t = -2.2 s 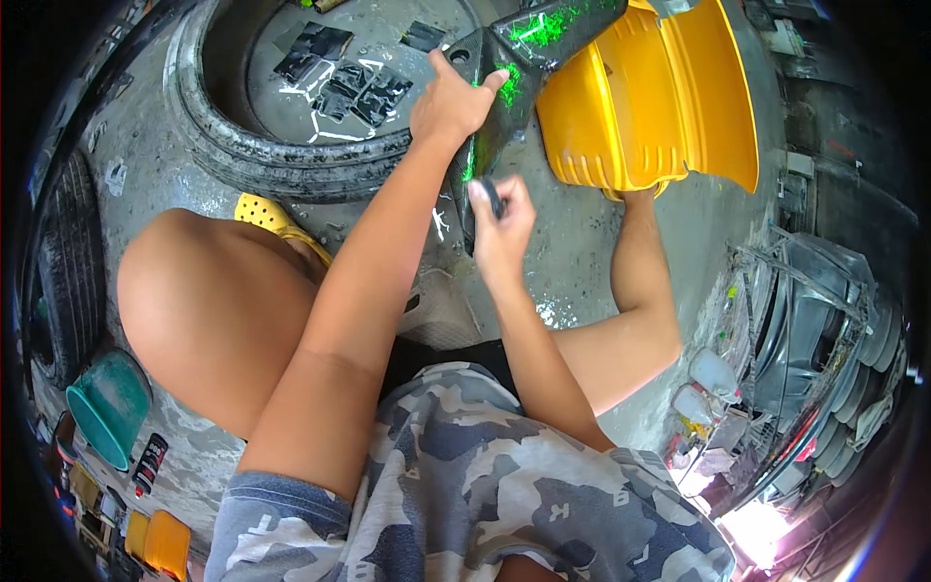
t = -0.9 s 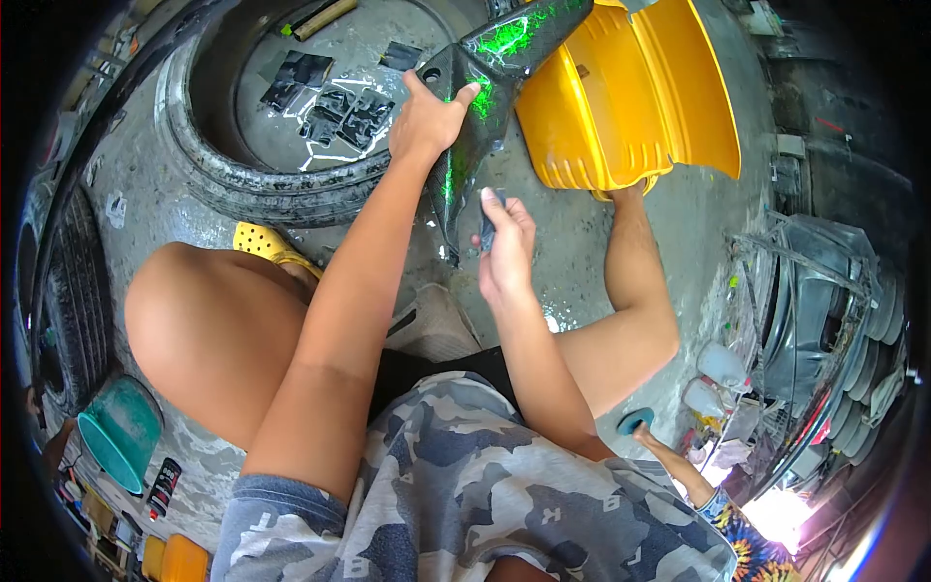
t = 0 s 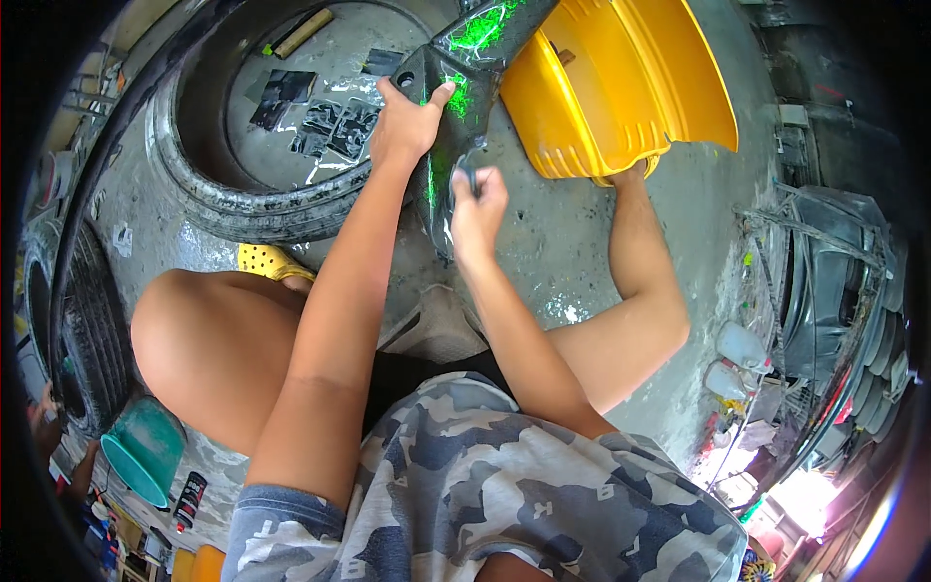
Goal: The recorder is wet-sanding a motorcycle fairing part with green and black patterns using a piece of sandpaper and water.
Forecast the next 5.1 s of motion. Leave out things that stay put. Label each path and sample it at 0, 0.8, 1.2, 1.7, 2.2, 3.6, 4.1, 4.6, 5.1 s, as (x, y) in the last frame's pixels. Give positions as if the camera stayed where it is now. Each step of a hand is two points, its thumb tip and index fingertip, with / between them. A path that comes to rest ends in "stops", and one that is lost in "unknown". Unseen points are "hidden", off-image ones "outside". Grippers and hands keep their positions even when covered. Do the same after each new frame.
black fairing with green pattern: (464, 80) (461, 76) (455, 77) (439, 77) (443, 77) (434, 100) (435, 95) (432, 98) (426, 99)
dark piece of sandpaper: (468, 175) (472, 155) (466, 161) (450, 170) (520, 191) (458, 150) (430, 164) (429, 168) (403, 178)
left hand: (453, 88)/(381, 84) (448, 85)/(378, 75) (440, 87)/(369, 80) (426, 85)/(358, 81) (424, 90)/(382, 82) (424, 105)/(382, 82) (418, 102)/(381, 80) stops
right hand: (455, 173)/(467, 189) (457, 153)/(470, 164) (449, 157)/(464, 170) (438, 166)/(452, 180) (521, 168)/(521, 177) (443, 159)/(448, 144) (429, 166)/(428, 159) (424, 178)/(426, 169) (403, 185)/(407, 173)

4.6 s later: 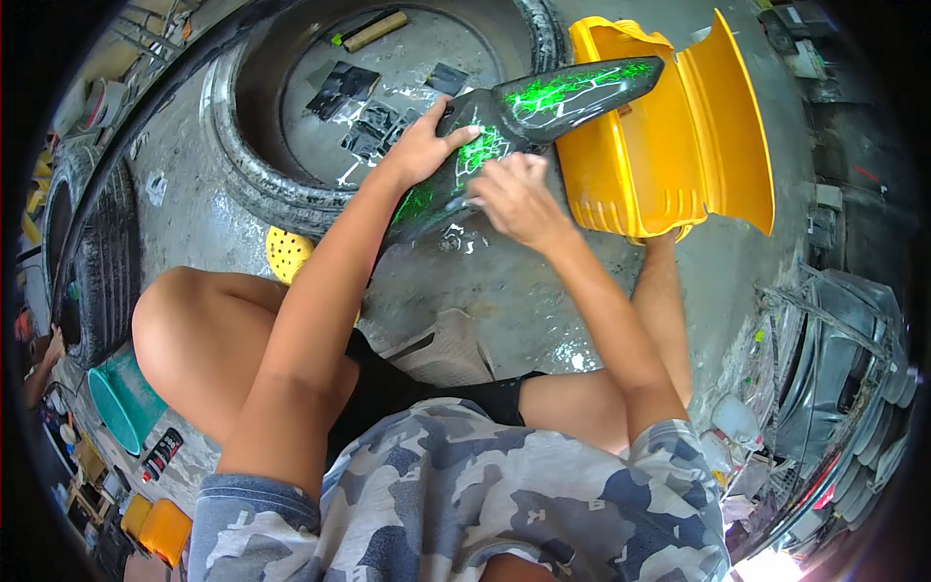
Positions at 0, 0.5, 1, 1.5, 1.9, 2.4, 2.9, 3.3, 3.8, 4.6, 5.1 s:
black fairing with green pattern: (495, 128) (489, 128) (501, 115) (490, 115) (499, 112) (493, 109) (490, 110) (497, 110) (496, 106) stops
dark piece of sandpaper: (479, 198) (452, 201) (534, 220) (461, 209) (493, 182) (489, 184) (465, 218) (496, 181) (499, 177) (531, 174) (534, 121)
left hand: (476, 131)/(446, 102) (476, 132)/(445, 101) (480, 115)/(442, 98) (467, 107)/(426, 96) stops
right hand: (472, 206)/(476, 197) (450, 208)/(457, 197) (528, 222)/(542, 205) (454, 233)/(458, 202) (483, 215)/(490, 179) (472, 224)/(474, 188) (457, 242)/(460, 203) (477, 218)/(480, 179) (485, 216)/(490, 175) (527, 204)/(531, 173) (514, 146)/(523, 112)

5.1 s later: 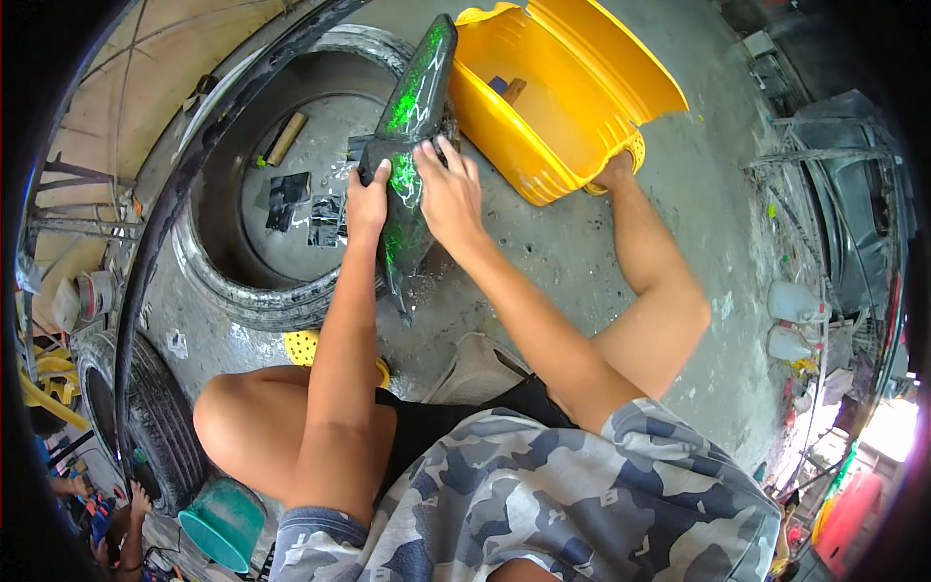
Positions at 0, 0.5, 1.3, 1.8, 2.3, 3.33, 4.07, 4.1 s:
black fairing with green pattern: (406, 151) (401, 163) (387, 160) (393, 160) (385, 161) (398, 156) stops
dark piece of sandpaper: (435, 150) (436, 179) (422, 169) (431, 177) (417, 183) (401, 194) (395, 190) (389, 175)
left hand: (385, 165)/(356, 171) (383, 169)/(352, 172) (376, 166)/(348, 172) (379, 166)/(355, 171) (369, 170)/(345, 174) (356, 176)/(357, 168) stops
right hand: (432, 179)/(422, 148) (433, 212)/(429, 182) (416, 196)/(415, 166) (426, 205)/(423, 174) (420, 210)/(409, 180) (405, 222)/(393, 197) (402, 217)/(389, 193) (396, 203)/(386, 183)

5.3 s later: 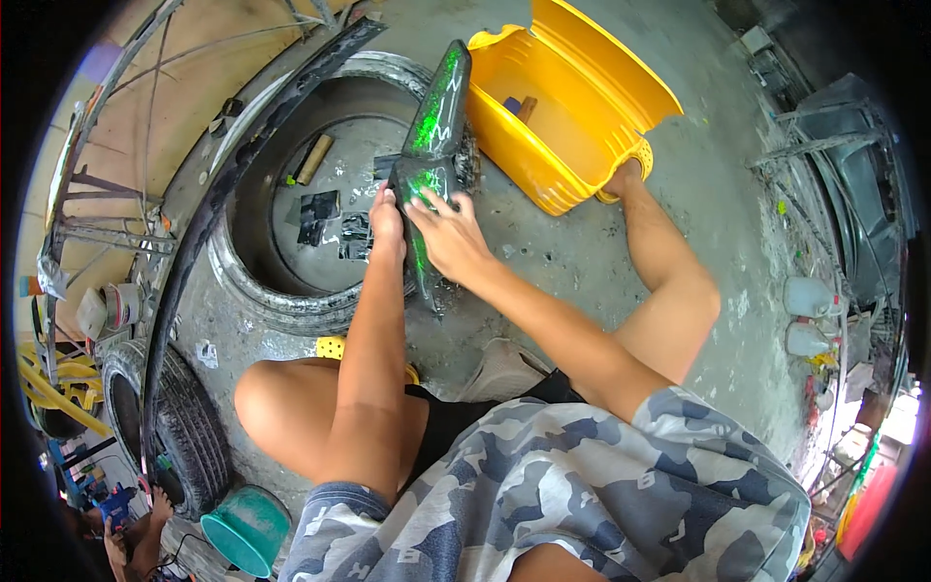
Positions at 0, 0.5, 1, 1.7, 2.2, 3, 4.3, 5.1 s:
black fairing with green pattern: (428, 170) (418, 179) (424, 177) (424, 182) (431, 177) (427, 187) (423, 205) (423, 205)
dark piece of sandpaper: (419, 202) (440, 236) (425, 219) (418, 158) (435, 154) (566, 214) (517, 258) (496, 263)
left hand: (389, 190)/(394, 177) (379, 197)/(380, 185) (386, 196)/(387, 183) (386, 201)/(386, 189) (391, 198)/(390, 184) (415, 193)/(374, 181) (504, 259)/(506, 237) (482, 263)/(490, 238)
right hand: (433, 235)/(413, 211) (448, 262)/(432, 237) (438, 236)/(414, 219) (434, 178)/(409, 175) (455, 174)/(427, 169) (577, 202)/(562, 201) (511, 249)/(505, 246) (506, 276)/(505, 253)

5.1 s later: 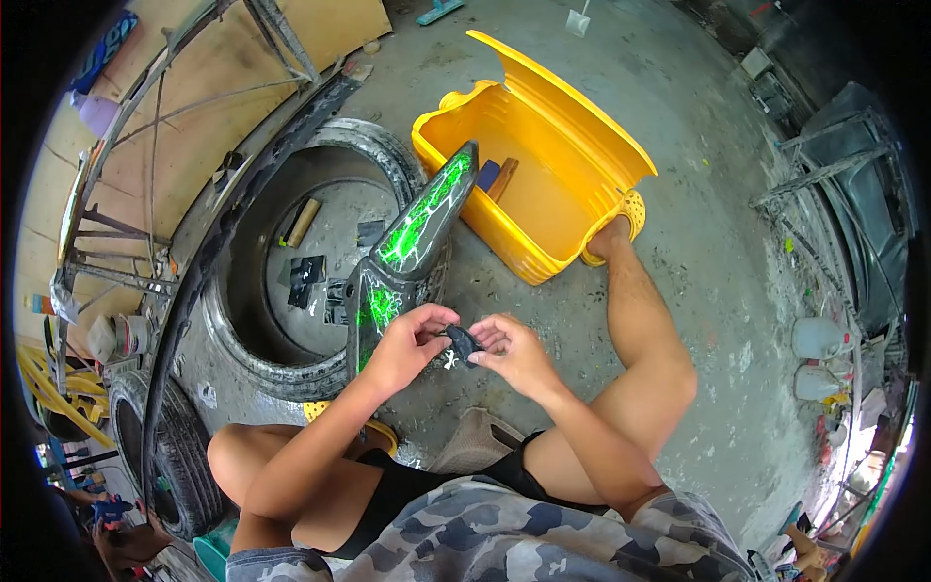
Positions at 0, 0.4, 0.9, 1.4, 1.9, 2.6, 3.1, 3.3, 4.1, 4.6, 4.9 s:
black fairing with green pattern: (390, 285) (390, 285) (409, 268) (392, 266) (380, 276) (354, 309) (340, 311) (360, 313) stops
dark piece of sandpaper: (461, 345) (469, 354) (508, 314) (509, 318) (535, 319) (539, 316) (546, 171) (578, 216) (453, 174) (526, 186) (553, 191)
left hand: (447, 345)/(455, 320) (448, 354)/(454, 331) (436, 269)/(432, 242) (434, 230)/(427, 161) (407, 302)/(432, 210) (390, 327)/(412, 252) (421, 279)/(411, 219) (451, 262)/(423, 216) (459, 213)/(448, 202) (402, 357)/(349, 337) (412, 391)/(364, 364)
right hand: (471, 357)/(472, 334) (479, 356)/(479, 339) (528, 307)/(524, 300) (522, 307)/(518, 304) (559, 303)/(553, 303) (535, 311)/(534, 300) (541, 167)/(545, 157) (562, 207)/(564, 212) (438, 165)/(445, 164) (554, 186)/(560, 185) (543, 179)/(535, 186)

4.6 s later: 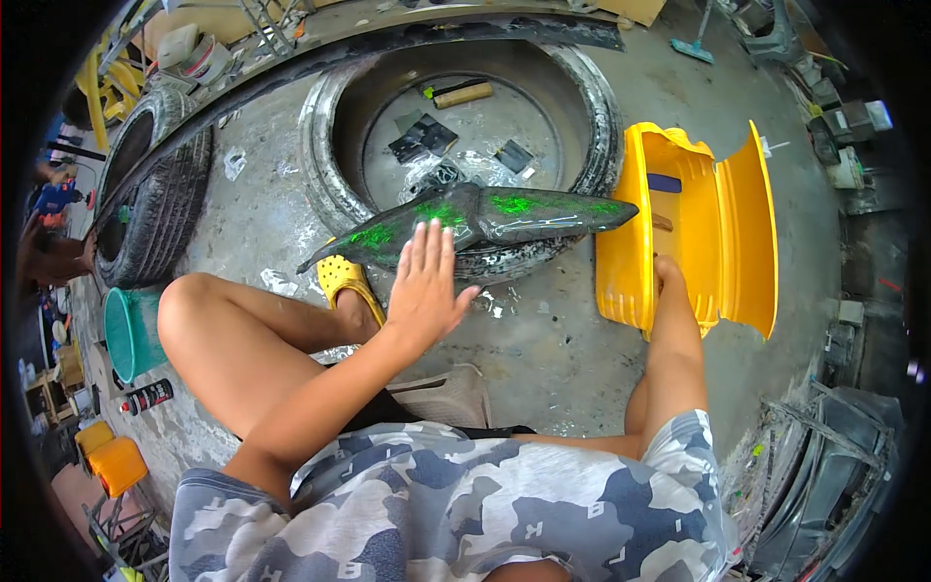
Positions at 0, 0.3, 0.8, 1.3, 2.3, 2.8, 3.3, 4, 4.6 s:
black fairing with green pattern: (465, 215) (465, 215) (459, 208) (449, 204) (564, 204) (553, 204) stops
dark piece of sandpaper: (655, 242) (659, 260) (582, 192) (486, 200) (605, 283) (579, 214) (556, 185) (568, 187) hidden
left hand: (474, 286)/(444, 230) (459, 322)/(439, 265) (526, 236)/(510, 181) (385, 256)/(368, 203) (484, 239)/(461, 234) (469, 230)/(456, 244) (479, 211)/(473, 207) (486, 210)/(482, 210) (482, 208)/(484, 226)
right hand: (655, 254)/(658, 256) (661, 245)/(651, 244) (579, 173)/(566, 175) (494, 183)/(490, 173) (614, 269)/(612, 267) (573, 214)/(585, 192) (510, 202)/(546, 181) (514, 206)/(558, 186) (474, 240)/(507, 213)

